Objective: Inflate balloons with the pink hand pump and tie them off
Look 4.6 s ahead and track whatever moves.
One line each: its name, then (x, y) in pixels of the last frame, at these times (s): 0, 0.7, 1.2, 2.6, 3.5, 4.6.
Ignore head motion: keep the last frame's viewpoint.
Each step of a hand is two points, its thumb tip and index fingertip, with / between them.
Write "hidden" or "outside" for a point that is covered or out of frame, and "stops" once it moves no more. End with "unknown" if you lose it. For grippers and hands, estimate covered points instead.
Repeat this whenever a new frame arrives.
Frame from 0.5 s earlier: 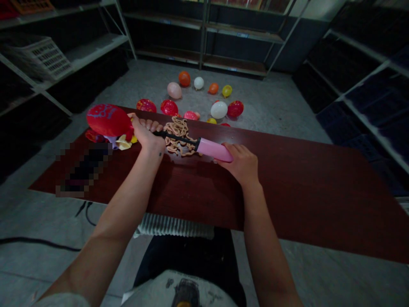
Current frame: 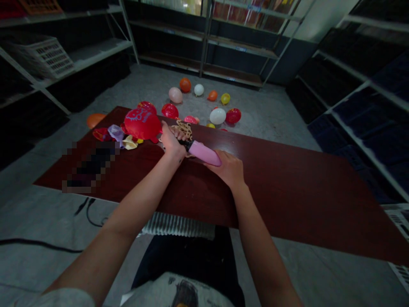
red Hello Kitty balloon: (142, 124) (106, 123) (122, 116) (101, 119) (142, 123) (121, 117)
pink hand pump: (197, 150) (209, 149) (204, 150) (209, 150) (199, 148) (205, 151)
left hand: (165, 121)/(172, 134) (124, 109)/(138, 123) (144, 107)/(156, 127) (126, 105)/(139, 124) (164, 113)/(174, 129) (147, 107)/(156, 125)
right hand: (204, 163)/(212, 152) (219, 158)/(224, 147) (213, 162)/(220, 151) (217, 160)/(224, 149) (206, 162)/(212, 152) (211, 163)/(219, 152)

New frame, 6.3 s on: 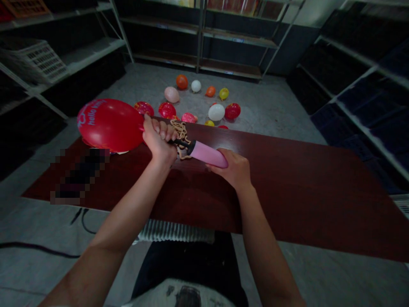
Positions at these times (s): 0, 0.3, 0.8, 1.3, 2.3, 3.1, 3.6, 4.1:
red Hello Kitty balloon: (111, 125) (125, 127) (94, 126) (81, 128) (105, 128) (82, 128) (127, 124) (111, 122)
pink hand pump: (201, 151) (197, 149) (204, 149) (212, 150) (196, 148) (211, 150) (197, 151) (199, 149)
left hand: (147, 113)/(157, 132) (158, 118)/(164, 132) (131, 111)/(136, 124) (119, 109)/(129, 125) (142, 110)/(147, 127) (122, 104)/(135, 127) (151, 110)/(163, 136) (147, 112)/(149, 131)
right hand: (206, 164)/(215, 151) (204, 161)/(214, 149) (211, 159)/(223, 144) (216, 161)/(228, 150) (203, 159)/(216, 149) (215, 161)/(227, 149) (201, 162)/(215, 155) (205, 160)/(219, 151)

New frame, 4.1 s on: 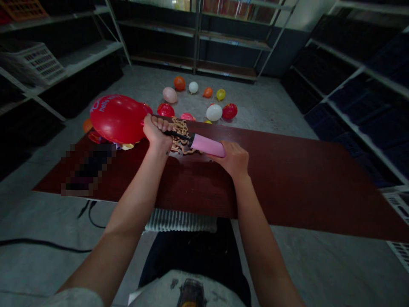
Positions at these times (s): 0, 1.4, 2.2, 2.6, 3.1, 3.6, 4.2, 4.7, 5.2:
red Hello Kitty balloon: (118, 119) (118, 112) (75, 112) (113, 111) (107, 108) (77, 119) (99, 120) (119, 110) (101, 120)
pink hand pump: (200, 143) (198, 142) (211, 146) (202, 145) (196, 142) (211, 141) (208, 143) (198, 149) (204, 146)
left hand: (151, 110)/(153, 127) (156, 111)/(158, 127) (115, 102)/(132, 120) (157, 109)/(165, 130) (152, 105)/(156, 126) (123, 108)/(131, 121) (141, 111)/(155, 127) (160, 115)/(167, 135) (147, 113)/(156, 128)
right hand: (206, 154)/(219, 146) (204, 153)/(218, 143) (214, 157)/(225, 148) (207, 157)/(218, 147) (204, 153)/(215, 143) (217, 151)/(228, 139) (211, 153)/(224, 141) (199, 158)/(208, 147) (209, 153)/(213, 143)

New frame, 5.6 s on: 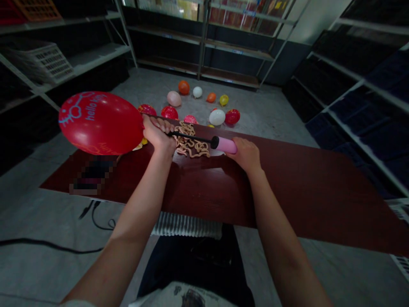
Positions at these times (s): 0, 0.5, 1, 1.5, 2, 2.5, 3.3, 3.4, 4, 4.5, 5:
red Hello Kitty balloon: (101, 123) (123, 99) (132, 72) (83, 72) (90, 90) (117, 80) (33, 58) (36, 59) (100, 63) (65, 58) (44, 64)
pink hand pump: (222, 144) (212, 144) (218, 135) (219, 122) (225, 110) (210, 112) (227, 108) (229, 106) (214, 112) (209, 112) (228, 111)
left hand: (146, 114)/(154, 128) (169, 110)/(183, 132) (187, 89)/(194, 112) (144, 64)/(150, 87) (140, 73)/(147, 88) (162, 67)/(171, 93) (111, 54)/(119, 76) (111, 53)/(120, 77) (163, 64)/(175, 95) (150, 62)/(159, 87) (120, 55)/(129, 78)
right hand: (226, 151)/(230, 143) (210, 151)/(220, 144) (218, 144)/(225, 140) (222, 136)/(223, 128) (231, 120)/(237, 112) (217, 122)/(224, 118) (230, 120)/(236, 112) (235, 118)/(240, 108) (223, 119)/(229, 115) (214, 123)/(222, 116) (231, 125)/(237, 114)

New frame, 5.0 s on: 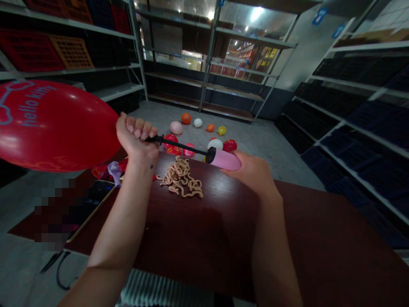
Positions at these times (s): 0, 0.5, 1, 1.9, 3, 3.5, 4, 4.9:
red Hello Kitty balloon: (56, 126) (83, 123) (109, 121) (51, 116) (87, 128) (54, 121) (75, 125) (78, 131)
pink hand pump: (220, 158) (219, 160) (199, 156) (222, 158) (204, 156) (224, 157) (219, 160) (203, 154)
left hand: (127, 112)/(131, 132) (148, 117)/(158, 141) (158, 117)/(164, 141) (117, 109)/(124, 133) (148, 121)/(153, 138) (112, 110)/(119, 134) (140, 110)/(150, 141) (139, 118)/(140, 134)
right hand: (224, 168)/(230, 157) (224, 169)/(230, 160) (209, 163)/(214, 158) (225, 165)/(230, 155) (210, 161)/(216, 155) (224, 164)/(230, 153) (222, 168)/(229, 159) (213, 159)/(218, 152)

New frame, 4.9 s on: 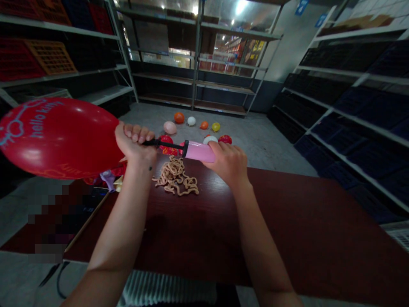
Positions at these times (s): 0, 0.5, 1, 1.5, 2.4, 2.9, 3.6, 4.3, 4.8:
red Hello Kitty balloon: (62, 138) (55, 135) (78, 122) (85, 127) (22, 141) (66, 131) (35, 126) (53, 126) (78, 131)
pink hand pump: (195, 151) (212, 147) (197, 154) (192, 152) (211, 150) (193, 153) (209, 149) (202, 155) (189, 153)
left hand: (126, 121)/(128, 137) (93, 111)/(101, 133) (144, 118)/(153, 144) (143, 121)/(147, 140) (94, 113)/(106, 138) (143, 114)/(151, 143) (108, 116)/(109, 135) (124, 115)/(133, 143) (141, 116)/(148, 140)
right hand: (206, 156)/(210, 149) (219, 152)/(225, 144) (206, 160)/(212, 152) (200, 158)/(206, 150) (217, 154)/(222, 145) (204, 158)/(209, 151) (217, 154)/(221, 145) (209, 161)/(214, 152) (199, 159)/(204, 150)

